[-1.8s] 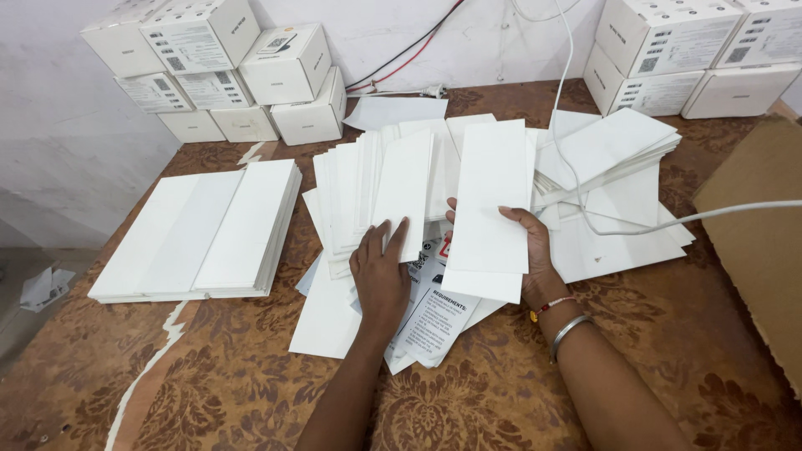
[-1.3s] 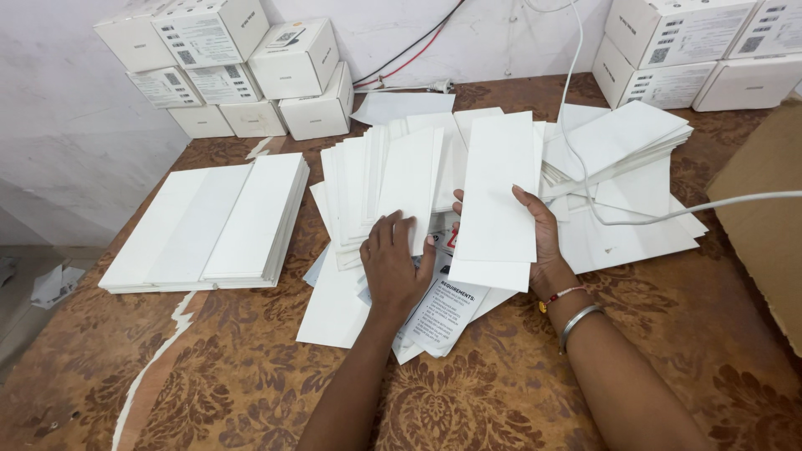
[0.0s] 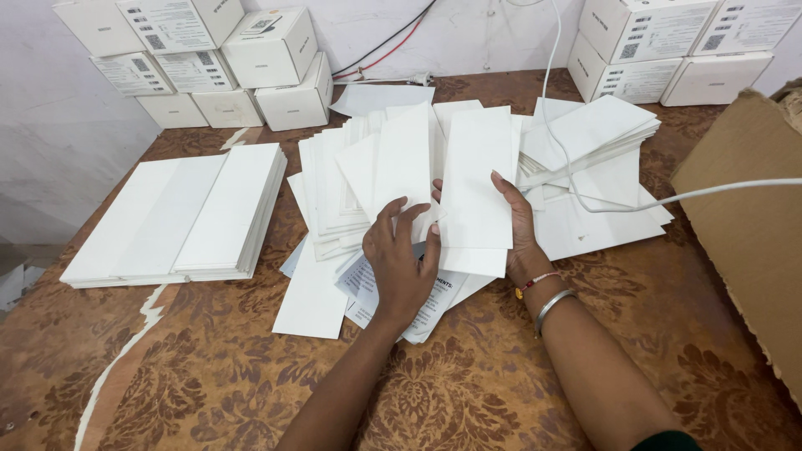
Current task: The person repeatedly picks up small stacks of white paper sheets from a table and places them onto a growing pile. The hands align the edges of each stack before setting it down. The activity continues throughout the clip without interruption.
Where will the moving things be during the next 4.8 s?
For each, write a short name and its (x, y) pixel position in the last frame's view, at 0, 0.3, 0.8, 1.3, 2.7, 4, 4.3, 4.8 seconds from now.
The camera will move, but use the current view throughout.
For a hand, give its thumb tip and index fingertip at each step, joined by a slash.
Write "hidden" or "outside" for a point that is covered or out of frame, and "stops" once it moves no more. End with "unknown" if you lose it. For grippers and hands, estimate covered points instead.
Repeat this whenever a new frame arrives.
stack of white envelopes: (477, 190) (472, 195) (468, 201) (467, 201) (479, 209) (486, 205) (482, 200) (477, 194)
white envelope: (403, 169) (392, 170) (385, 177) (384, 182) (457, 172) hidden hidden hidden
left hand: (435, 230)/(421, 208) (425, 225)/(404, 198) (420, 227)/(399, 198) (416, 221)/(395, 193) (423, 265)/(439, 209) (529, 328)/(487, 241) (511, 322)/(530, 265) (495, 299)/(518, 260)
right hand: (494, 171)/(451, 173) (492, 174)/(449, 172) (483, 178)/(439, 184) (478, 180)/(432, 193) (490, 179)/(462, 180) (535, 178)/(460, 172) (541, 179)/(456, 171) (516, 176)/(452, 176)

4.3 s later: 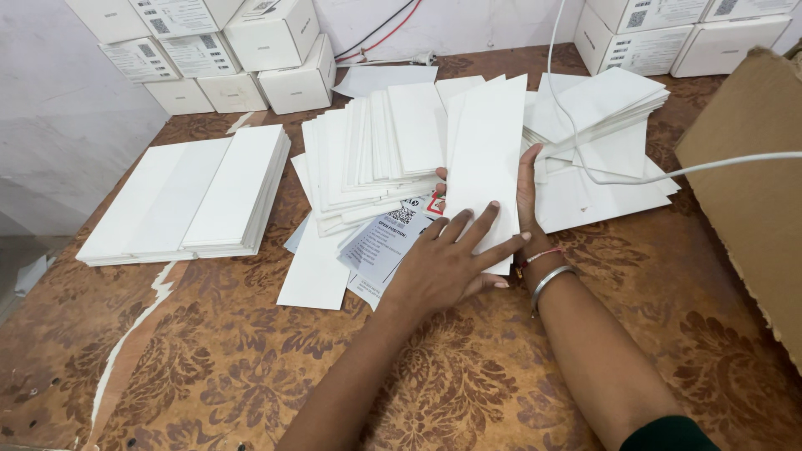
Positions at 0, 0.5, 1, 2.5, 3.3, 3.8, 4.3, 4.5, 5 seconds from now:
stack of white envelopes: (485, 169) (480, 163) (481, 159) (566, 185) (615, 181) (611, 179) (589, 182) (566, 195) (541, 220)
bundle of white envelopes: (599, 103) (599, 103) (599, 103) (599, 103) (607, 94) (607, 92) (494, 108) (478, 120) (461, 125)
left hand: (512, 288)/(531, 231) (497, 267)/(519, 227) (493, 247)/(507, 217) (514, 142)/(505, 113) (575, 140)/(550, 95) (572, 132)/(555, 90) (476, 154)/(450, 120) (466, 180)/(429, 140) (451, 231)/(436, 191)
right hand: (545, 147)/(460, 143) (519, 144)/(456, 148) (517, 143)/(463, 147) (617, 162)/(529, 160) (674, 186)/(572, 158) (669, 180)/(567, 161) (632, 172)/(572, 154) (603, 181)/(535, 167) (569, 215)/(523, 195)

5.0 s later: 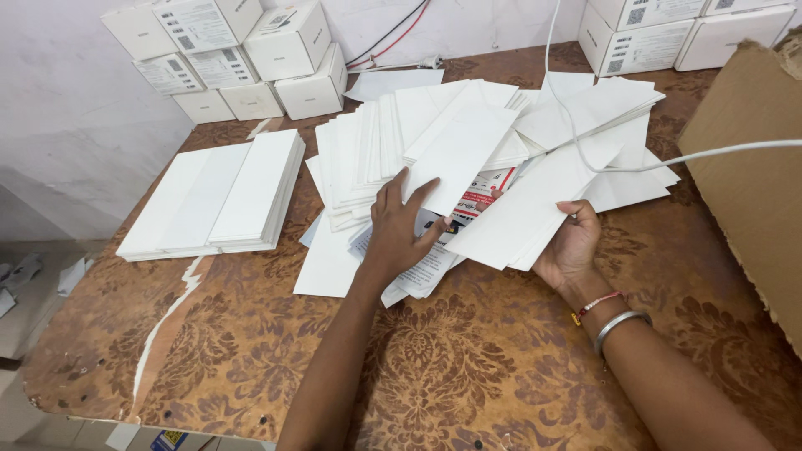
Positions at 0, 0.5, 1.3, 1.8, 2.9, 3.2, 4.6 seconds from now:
stack of white envelopes: (533, 207) (510, 223) (521, 186) (527, 191) (536, 206) (529, 189) (532, 188)
left hand: (448, 220)/(433, 183) (417, 218)/(434, 190) (492, 262)/(513, 231) (506, 268)/(518, 236) (493, 231)/(496, 208) (523, 269)/(522, 241) (511, 224)/(516, 207)
right hand: (557, 200)/(516, 184) (527, 211)/(480, 210) (548, 163)/(496, 162) (594, 167)/(503, 162) (590, 167)/(523, 163) (589, 166)/(508, 158) (571, 160)/(502, 159)

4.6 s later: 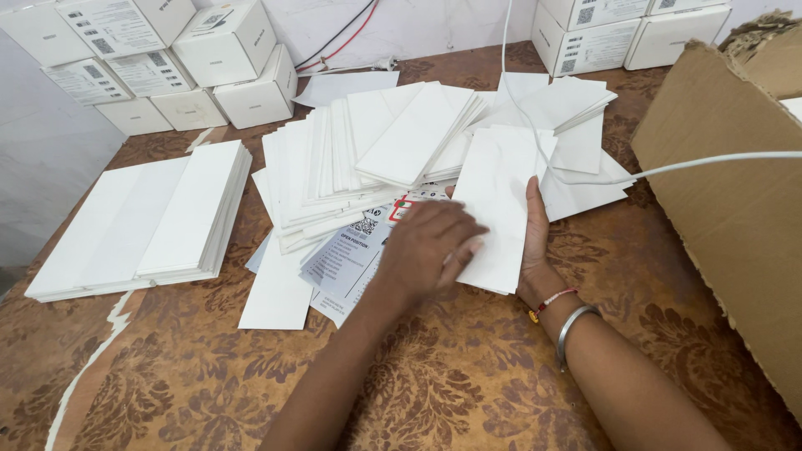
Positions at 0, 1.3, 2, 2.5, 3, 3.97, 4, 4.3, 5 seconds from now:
stack of white envelopes: (499, 204) (504, 226) (487, 210) (488, 209) (496, 220) (467, 236) (463, 239) (445, 242) (380, 146)
left hand: (479, 245)/(483, 226) (463, 239)/(470, 228) (418, 203)/(410, 162) (399, 209)/(407, 187) (450, 227)/(459, 204) (458, 322)/(450, 295) (452, 317)/(444, 294) (398, 267)/(392, 241) (395, 301)/(331, 198)
right hand: (537, 175)/(467, 174) (539, 176)/(485, 176) (525, 177)/(461, 177) (526, 180)/(463, 181) (535, 180)/(491, 184) (484, 211)/(440, 218) (480, 214)/(439, 221) (445, 239)/(418, 242) (346, 218)/(339, 185)

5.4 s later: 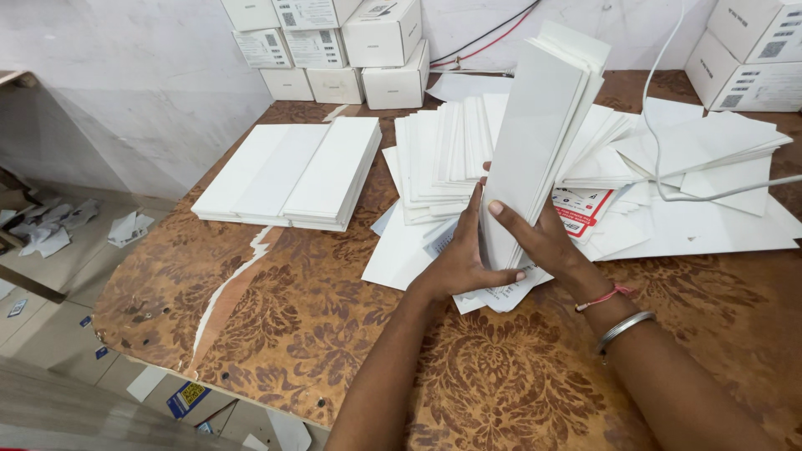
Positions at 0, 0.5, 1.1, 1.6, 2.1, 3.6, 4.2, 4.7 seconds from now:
stack of white envelopes: (536, 150) (517, 168) (528, 155) (532, 147) (415, 156) (249, 148) (238, 147) (246, 157)
left hand: (523, 282)/(473, 181) (531, 276)/(472, 175) (536, 260)/(480, 168) (540, 266)/(479, 170) (416, 284)/(363, 194) (259, 177)/(225, 154) (286, 164)/(245, 129) (328, 156)/(318, 135)
right hand: (492, 206)/(494, 168) (509, 109)/(507, 64) (511, 145)/(528, 84) (531, 127)/(534, 77) (431, 97)/(430, 69) (296, 215)/(294, 185) (288, 212)/(291, 182) (337, 201)/(333, 188)

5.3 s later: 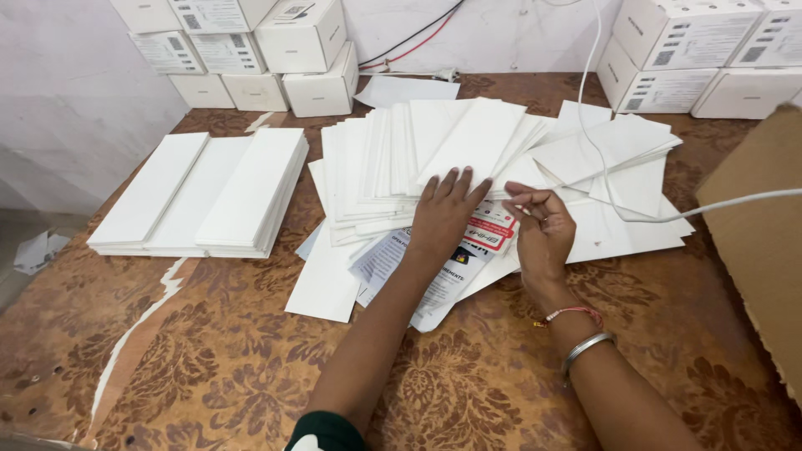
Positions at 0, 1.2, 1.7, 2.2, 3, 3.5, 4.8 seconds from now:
thin stack of white envelopes: hidden (541, 215) (539, 215) (549, 213) (537, 215) (548, 209) (550, 231)
left hand: (467, 203)/(488, 176) (444, 216)/(457, 179) (469, 215)/(480, 192) (540, 269)/(546, 242) (463, 217)/(476, 194) (525, 276)/(548, 246) (509, 258)/(532, 217)
right hand: (517, 210)/(514, 197) (609, 186)/(536, 164) (596, 182)/(527, 174) (612, 186)/(532, 171) (596, 185)/(520, 182) (612, 185)/(530, 172) (605, 184)/(535, 176)

